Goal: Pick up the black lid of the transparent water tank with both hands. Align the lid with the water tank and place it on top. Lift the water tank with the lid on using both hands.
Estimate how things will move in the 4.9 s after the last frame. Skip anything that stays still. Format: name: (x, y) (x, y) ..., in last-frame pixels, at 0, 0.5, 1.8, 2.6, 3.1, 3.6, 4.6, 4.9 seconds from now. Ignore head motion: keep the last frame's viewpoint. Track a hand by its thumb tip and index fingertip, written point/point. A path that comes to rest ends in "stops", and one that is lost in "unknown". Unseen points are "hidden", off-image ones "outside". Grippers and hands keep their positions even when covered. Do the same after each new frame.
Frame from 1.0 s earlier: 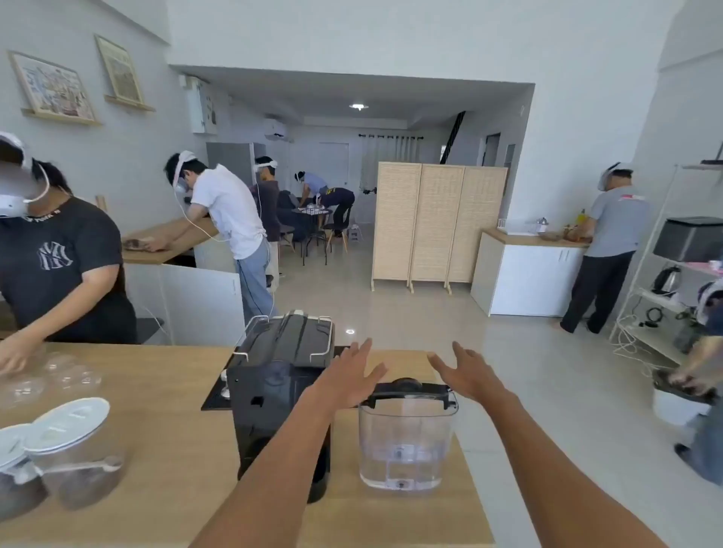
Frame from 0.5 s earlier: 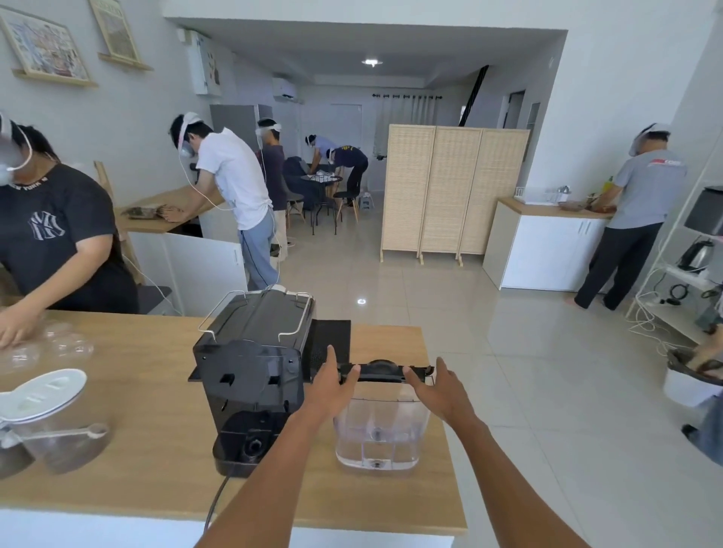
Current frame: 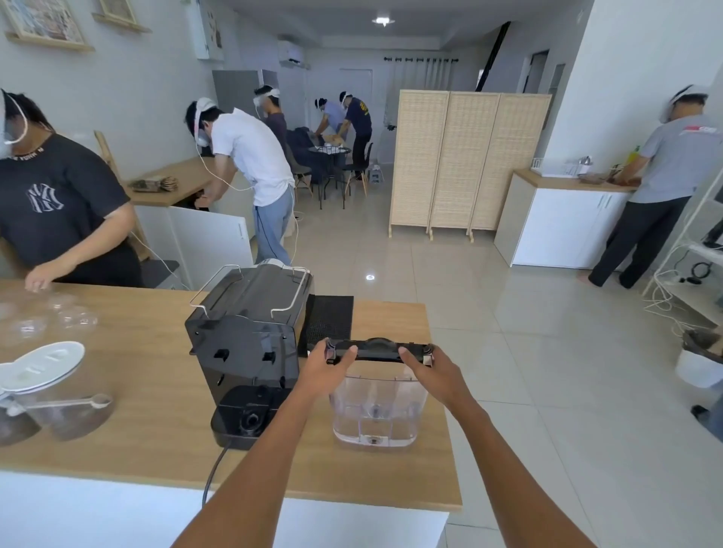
transparent water tank: (377, 401) (377, 401) (377, 401) (377, 401) (377, 407) (377, 406) (293, 389) (253, 383)
black water tank lid: (380, 350) (379, 340) (379, 346) (379, 358) (380, 359) (379, 356) (283, 330) (242, 323)
left hand: (356, 345)/(332, 342) (354, 347)/(327, 330) (335, 324)/(335, 334) (340, 366)/(329, 334) (362, 383)/(336, 336) (359, 381)/(332, 337) (249, 363)/(218, 308) (207, 350)/(185, 298)
right hand: (402, 347)/(412, 353) (405, 348)/(422, 327) (421, 330)/(421, 324) (417, 370)/(426, 338) (410, 382)/(423, 342) (404, 383)/(424, 341) (316, 368)/(336, 313) (272, 360)/(295, 307)

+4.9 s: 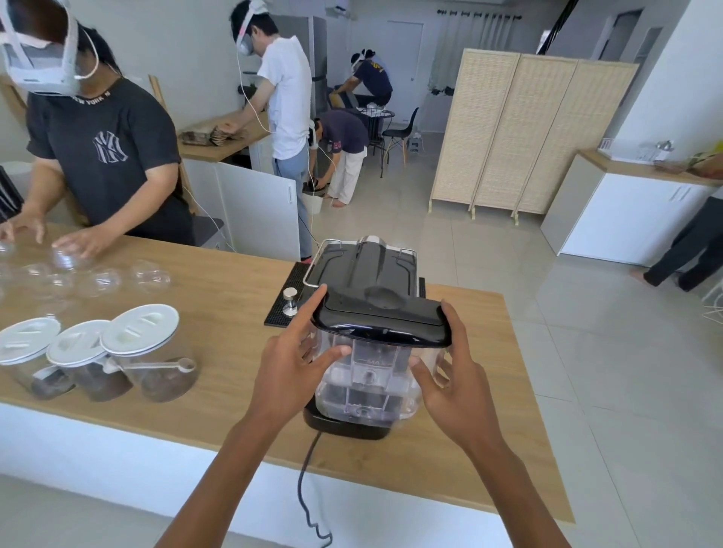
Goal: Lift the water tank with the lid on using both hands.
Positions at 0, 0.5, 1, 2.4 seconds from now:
transparent water tank: (371, 376) (346, 364) (345, 367) (345, 378)
black water tank lid: (382, 315) (353, 310) (355, 314) (352, 326)
left hand: (348, 344)/(322, 282) (322, 333)/(297, 278) (321, 338)/(299, 284) (313, 362)/(281, 313)
right hand: (411, 360)/(444, 304) (381, 346)/(414, 293) (379, 352)/(413, 302) (385, 375)/(424, 336)

